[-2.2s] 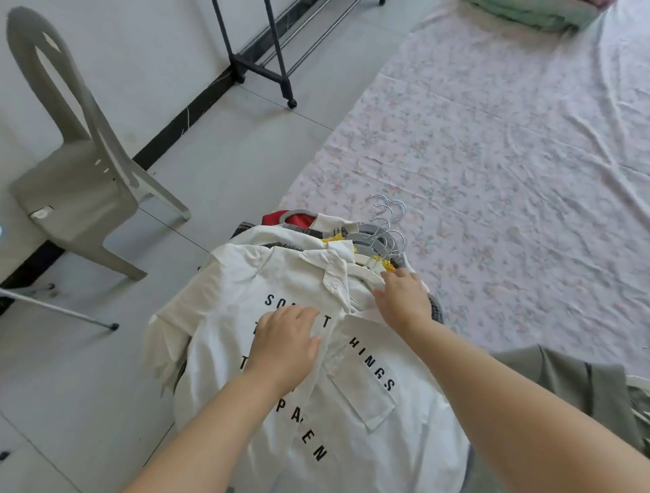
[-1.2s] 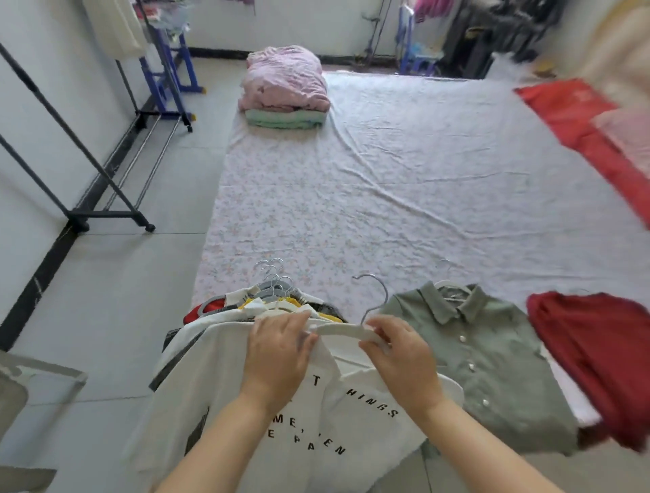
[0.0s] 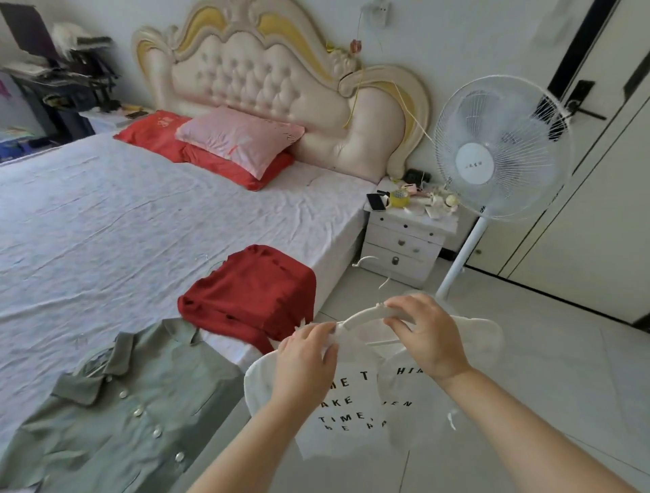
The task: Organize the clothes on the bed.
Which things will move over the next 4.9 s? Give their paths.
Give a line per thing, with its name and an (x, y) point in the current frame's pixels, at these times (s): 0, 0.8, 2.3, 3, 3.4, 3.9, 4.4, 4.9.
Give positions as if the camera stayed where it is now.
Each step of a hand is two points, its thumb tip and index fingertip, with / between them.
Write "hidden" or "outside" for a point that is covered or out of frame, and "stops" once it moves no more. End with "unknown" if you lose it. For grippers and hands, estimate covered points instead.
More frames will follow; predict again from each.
white shirt with black lettering on a hanger: (368, 391) (371, 250) (308, 204) (307, 219) (277, 242) stops
left hand: (333, 334)/(334, 312) (355, 217)/(354, 208) (278, 193)/(273, 192) (271, 213)/(264, 212) (261, 211)/(252, 212) (201, 314)/(174, 320) outside outside
right hand: (385, 322)/(386, 307) (383, 212)/(383, 206) (287, 182)/(283, 181) (289, 210)/(285, 209) (270, 205)/(263, 203) (225, 284)/(206, 283) (83, 458)/(46, 468) outside

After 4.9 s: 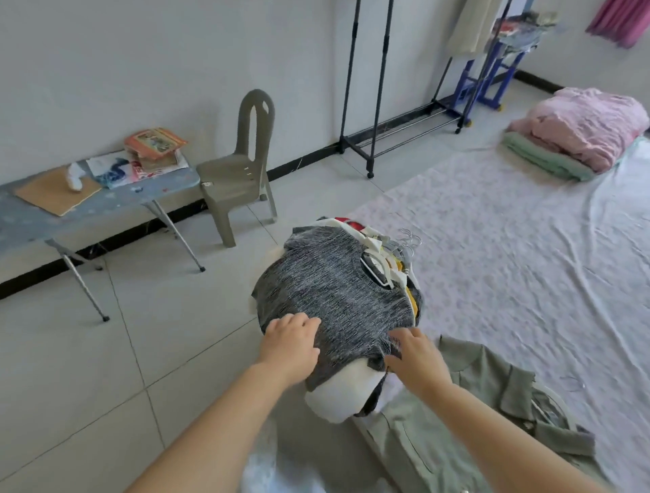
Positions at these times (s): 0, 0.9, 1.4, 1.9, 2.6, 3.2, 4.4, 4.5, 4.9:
gray marled short-sleeve top on a hanger: (327, 300) (327, 300) (334, 314) (334, 290) outside outside (475, 476) (493, 468) (493, 468)
left hand: (321, 340)/(319, 311) (336, 236)/(342, 226) (347, 245)/(355, 234) (367, 234)/(379, 222) (414, 422)/(433, 416) outside/(517, 487) (506, 380)/(508, 361) (501, 365)/(503, 346) (421, 284)/(423, 271)
right hand: (384, 352)/(388, 328) (382, 260)/(387, 256) (386, 262)/(389, 267) (388, 253)/(395, 247) outside/(491, 476) outside (532, 409)/(539, 397) (523, 392)/(529, 380) (449, 309)/(454, 298)

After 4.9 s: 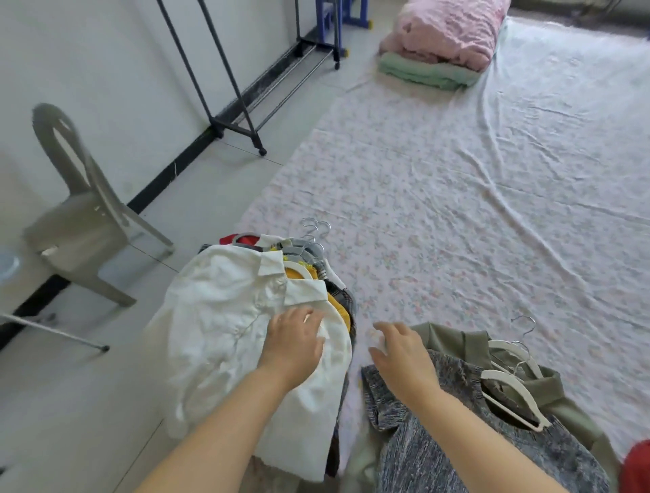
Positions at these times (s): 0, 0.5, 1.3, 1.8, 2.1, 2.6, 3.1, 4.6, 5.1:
plain white collared shirt on a hanger: (249, 351) (249, 351) (236, 341) (254, 471) outside outside hidden outside outside
left hand: (325, 326)/(325, 301) (252, 297)/(258, 284) (260, 262)/(267, 239) (277, 395)/(297, 384) outside unknown
right hand: (371, 340)/(374, 317) (301, 271)/(304, 264) (283, 278)/(283, 264) (313, 466)/(326, 455) outside unknown

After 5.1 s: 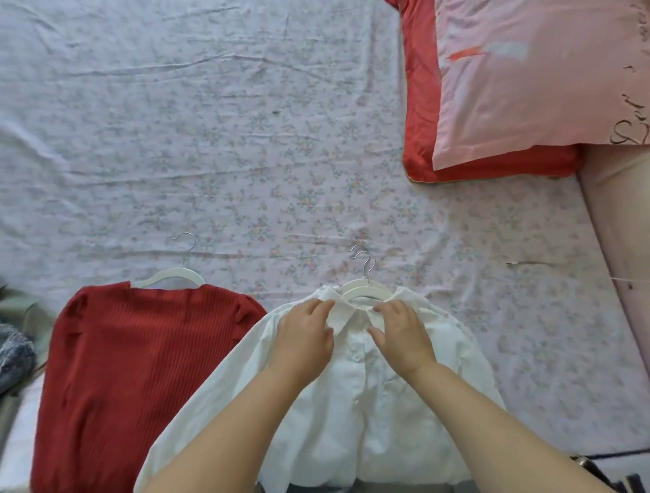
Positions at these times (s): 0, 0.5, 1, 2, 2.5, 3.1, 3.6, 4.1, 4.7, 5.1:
plain white collared shirt on a hanger: (361, 396) (318, 415) stops
left hand: (325, 341)/(331, 316) (189, 362)/(184, 319) outside outside outside outside outside outside outside unknown
right hand: (370, 332)/(377, 314) (259, 350)/(268, 311) outside outside outside outside outside outside outside unknown

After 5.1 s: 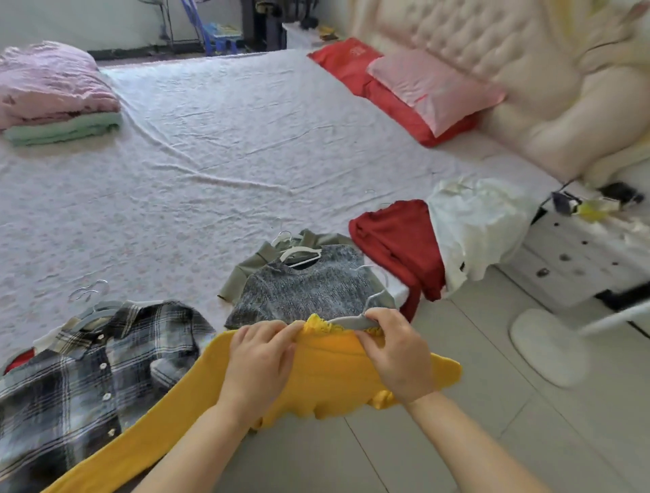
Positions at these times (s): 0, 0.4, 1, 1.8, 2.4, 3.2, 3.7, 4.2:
yellow ribbed sweater on a hanger: (325, 374) (489, 351) (517, 264) (458, 207) (411, 216) (394, 243) stops
left hand: (290, 343)/(299, 325) (472, 322)/(470, 302) (506, 240)/(501, 229) (434, 183)/(426, 175) (384, 195)/(376, 186) (399, 189)/(387, 184) (399, 213)/(379, 211) (356, 340)/(328, 341)
right hand: (355, 329)/(363, 315) (523, 303)/(527, 290) (539, 227)/(542, 220) (450, 164)/(449, 158) (392, 180)/(389, 178) (410, 185)/(403, 180) (407, 201)/(391, 195) (360, 296)/(338, 287)

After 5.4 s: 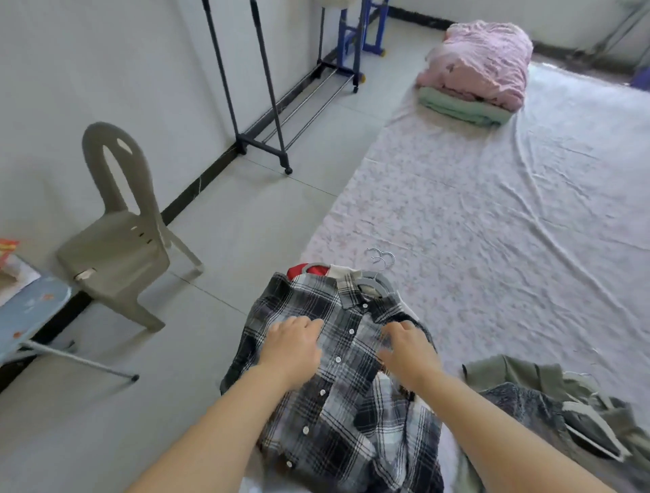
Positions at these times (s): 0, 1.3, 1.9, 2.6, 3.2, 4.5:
black and white plaid shirt on a hanger: (340, 376) (336, 367) (361, 424) outside outside outside
left hand: (322, 340)/(322, 311) (350, 280)/(355, 258) (393, 348)/(416, 329) outside unknown
right hand: (379, 345)/(383, 325) (384, 302)/(386, 289) (453, 401)/(473, 379) unknown

